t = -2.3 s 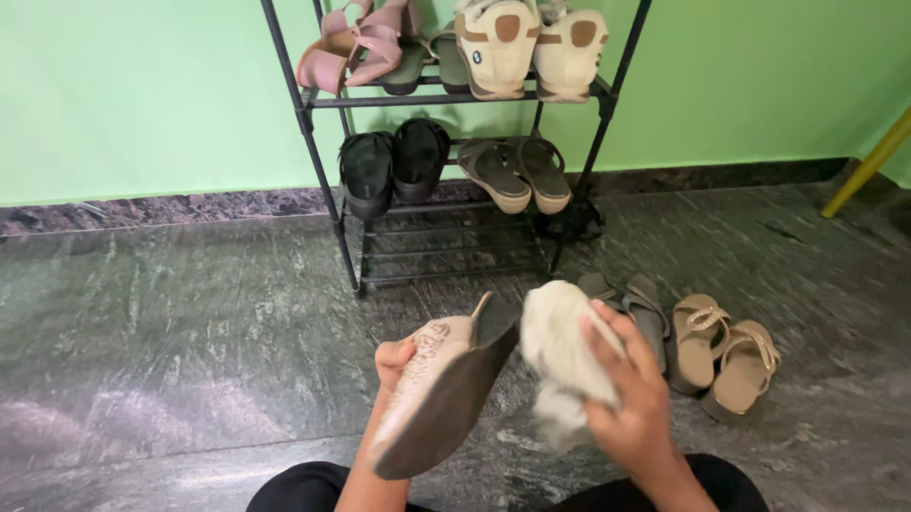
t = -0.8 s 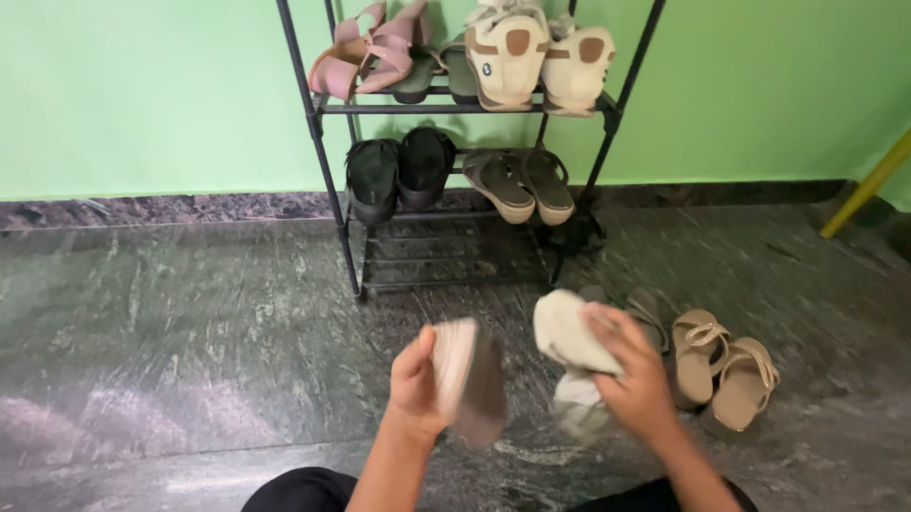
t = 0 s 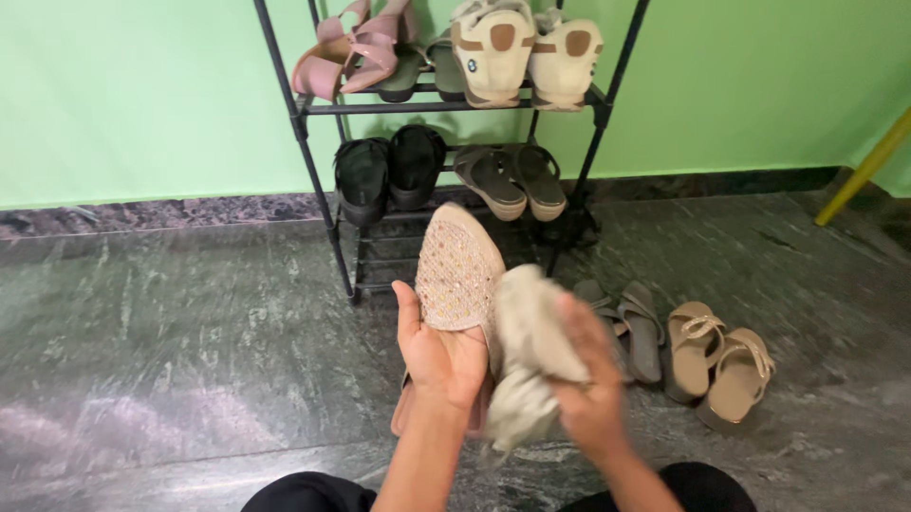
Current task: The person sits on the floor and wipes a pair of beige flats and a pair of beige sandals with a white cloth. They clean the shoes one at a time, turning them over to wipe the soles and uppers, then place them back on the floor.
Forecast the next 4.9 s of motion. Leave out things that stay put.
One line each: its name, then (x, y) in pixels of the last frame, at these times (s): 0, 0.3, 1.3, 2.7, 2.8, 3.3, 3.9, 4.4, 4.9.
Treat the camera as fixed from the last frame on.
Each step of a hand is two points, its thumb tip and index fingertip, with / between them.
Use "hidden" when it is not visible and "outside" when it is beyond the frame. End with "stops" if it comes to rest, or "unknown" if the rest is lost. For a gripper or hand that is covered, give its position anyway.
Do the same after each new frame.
beige perforated pointed flat: (458, 306) (443, 290) (489, 332) (482, 365) (484, 375) (479, 377) (495, 369) (497, 363) (499, 350)
beige perforated pointed flat: (407, 398) (407, 398) (407, 398) (407, 398) (407, 398) (433, 364) (451, 361) stops
white cloth: (530, 356) (495, 453) (528, 342) (559, 429) (560, 430) (558, 435) (559, 439) (530, 413) (502, 425)
left hand: (396, 284)/(439, 251) (379, 275)/(412, 243) (453, 313)/(525, 294) (495, 363)/(492, 349) (483, 367)/(484, 352) (463, 417)/(431, 381) (481, 414)/(452, 379) (502, 439)/(474, 390) (491, 444)/(486, 409)
right hand: (549, 385)/(556, 325) (513, 454)/(502, 408) (549, 383)/(529, 337) (566, 423)/(552, 392) (565, 424)/(551, 392) (564, 428)/(546, 396) (565, 431)/(546, 399) (535, 402)/(530, 370) (505, 416)/(483, 384)

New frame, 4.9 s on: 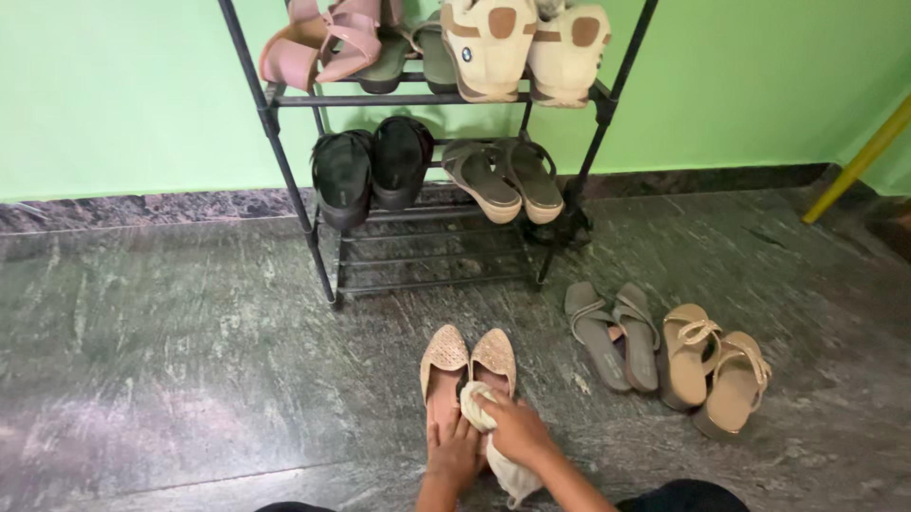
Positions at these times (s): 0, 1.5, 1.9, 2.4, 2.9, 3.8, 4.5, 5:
white cloth: (498, 438) (498, 414) (497, 404) (494, 411) (497, 404) (507, 420) (545, 428) (524, 429)
left hand: (486, 455)/(479, 418) (496, 403)/(488, 388) (492, 390)/(483, 372) (494, 388)/(483, 365) (493, 389)/(479, 361) (500, 449)/(475, 409) (492, 433)/(477, 401) (519, 469)/(493, 396)
right hand: (500, 429)/(475, 395) (512, 423)/(493, 407) (502, 418)/(498, 397) (501, 423)/(498, 418) (504, 423)/(491, 392) (504, 409)/(476, 382) (556, 428)/(541, 389) (529, 422)/(501, 391)

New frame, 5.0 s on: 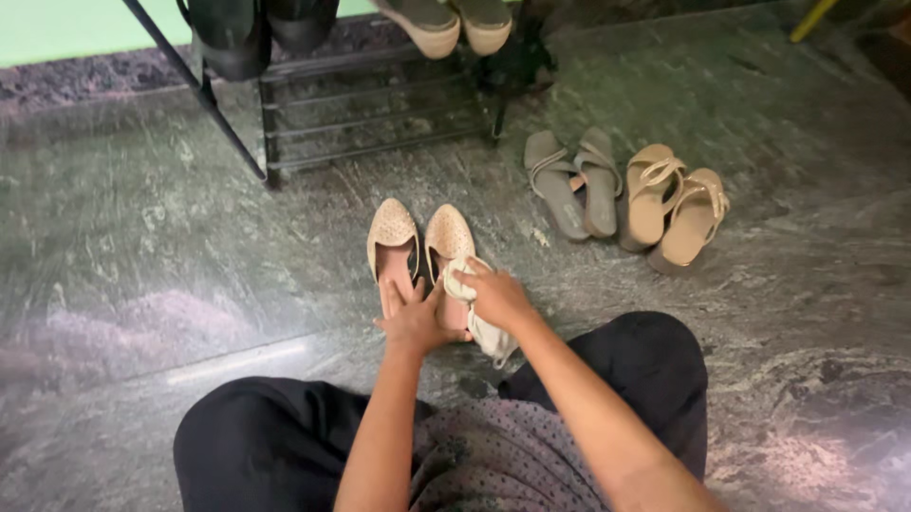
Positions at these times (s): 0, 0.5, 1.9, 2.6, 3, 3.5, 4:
beige perforated pointed flat: (450, 265) (450, 265) (461, 290) (459, 292) (457, 293) (467, 222) (467, 222)
white cloth: (477, 306) (510, 310) (516, 294) (537, 286) (468, 339) (519, 293) (424, 287)
left hand: (470, 343)/(443, 277) (462, 344)/(438, 278) (451, 335)/(442, 291) (452, 325)/(437, 297) (405, 305)/(372, 269) (424, 312)/(388, 286) (364, 293)/(359, 261)
right hand: (482, 299)/(453, 272) (481, 290)/(460, 278) (531, 296)/(495, 279) (540, 287)/(512, 264) (467, 356)/(439, 353) (529, 297)/(510, 269) (411, 288)/(396, 269)

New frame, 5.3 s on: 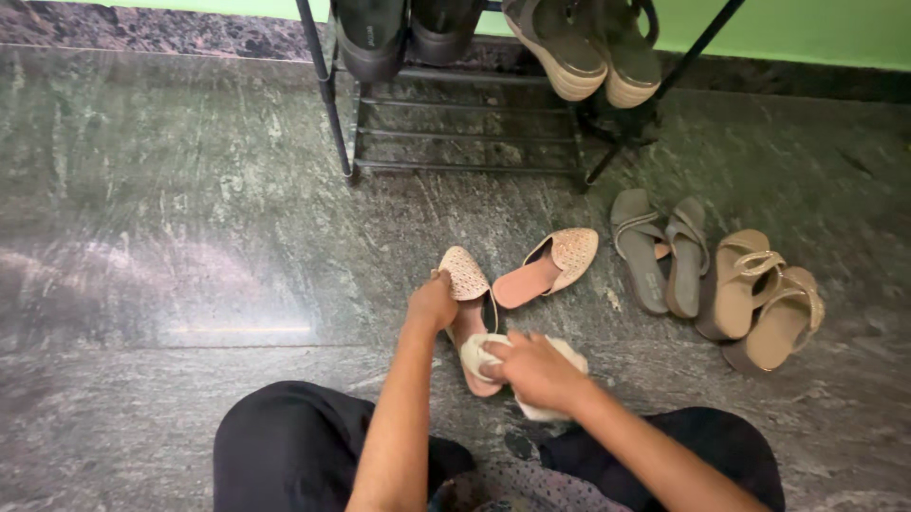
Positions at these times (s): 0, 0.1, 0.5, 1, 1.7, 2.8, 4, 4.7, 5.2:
beige perforated pointed flat: (468, 316) (470, 317) (468, 305) (466, 311) (441, 333) (424, 333) (469, 340) stops
white cloth: (521, 373) (517, 377) (513, 356) (539, 407) (564, 395) (566, 397) (599, 377) stops
left hand: (444, 291)/(443, 274) (444, 294)/(443, 274) (447, 299)/(433, 271) (443, 306)/(426, 267) (436, 343)/(399, 291) (462, 364)/(448, 301) (516, 378)/(522, 336) (508, 370)/(510, 361) (505, 368)/(500, 366)
right hand: (501, 375)/(478, 373) (508, 381)/(478, 370) (471, 326)/(473, 320) (539, 389)/(510, 371) (558, 363)/(560, 335) (561, 364)/(561, 337) (525, 378)/(522, 349) (521, 381)/(522, 361) (517, 381)/(522, 365)

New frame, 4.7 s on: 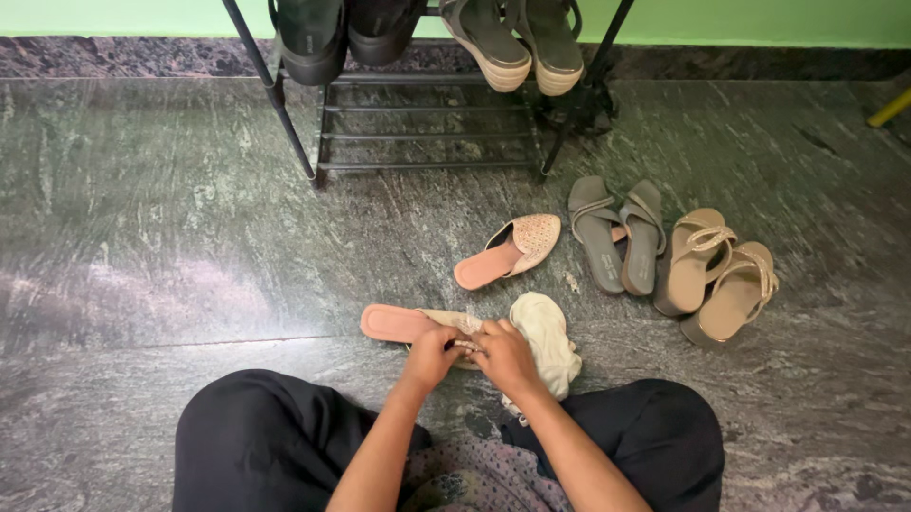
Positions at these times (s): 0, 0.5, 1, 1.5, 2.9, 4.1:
beige perforated pointed flat: (508, 253) (508, 253) (508, 253) (508, 253) (502, 262) (439, 334)
beige perforated pointed flat: (430, 330) (429, 332) (429, 332) (429, 333) (352, 277) (352, 277)
left hand: (464, 351)/(466, 343) (461, 350)/(457, 347) (464, 348)/(457, 349) (459, 340)/(453, 313) (461, 310)/(465, 290) (433, 331)/(433, 327)
right hand: (472, 358)/(472, 339) (467, 358)/(471, 343) (468, 358)/(474, 333) (467, 371)/(484, 307) (505, 336)/(504, 315) (463, 323)/(451, 328)

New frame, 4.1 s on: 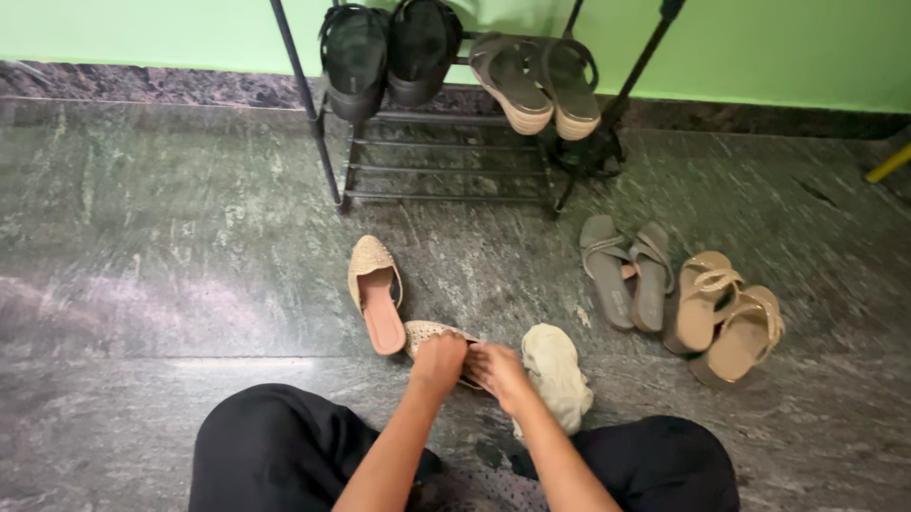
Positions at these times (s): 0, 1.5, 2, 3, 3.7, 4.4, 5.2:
beige perforated pointed flat: (455, 356) (477, 373) (492, 369) (497, 365) (487, 345) (482, 337) (482, 337)
beige perforated pointed flat: (376, 294) (376, 294) (376, 294) (376, 294) (376, 294) (378, 290) (424, 329)
white cloth: (555, 377) (555, 377) (555, 377) (555, 377) (555, 377) (555, 377) (535, 371)
left hand: (453, 351)/(453, 348) (467, 380)/(479, 352) (479, 356)/(483, 350) (483, 354)/(490, 339) (475, 324)/(482, 317) (421, 357)/(399, 311) (460, 355)/(440, 336)
right hand: (483, 345)/(470, 349) (483, 371)/(488, 365) (500, 365)/(506, 359) (504, 364)/(514, 350) (487, 381)/(516, 324) (511, 355)/(530, 327) (539, 359)/(556, 329)

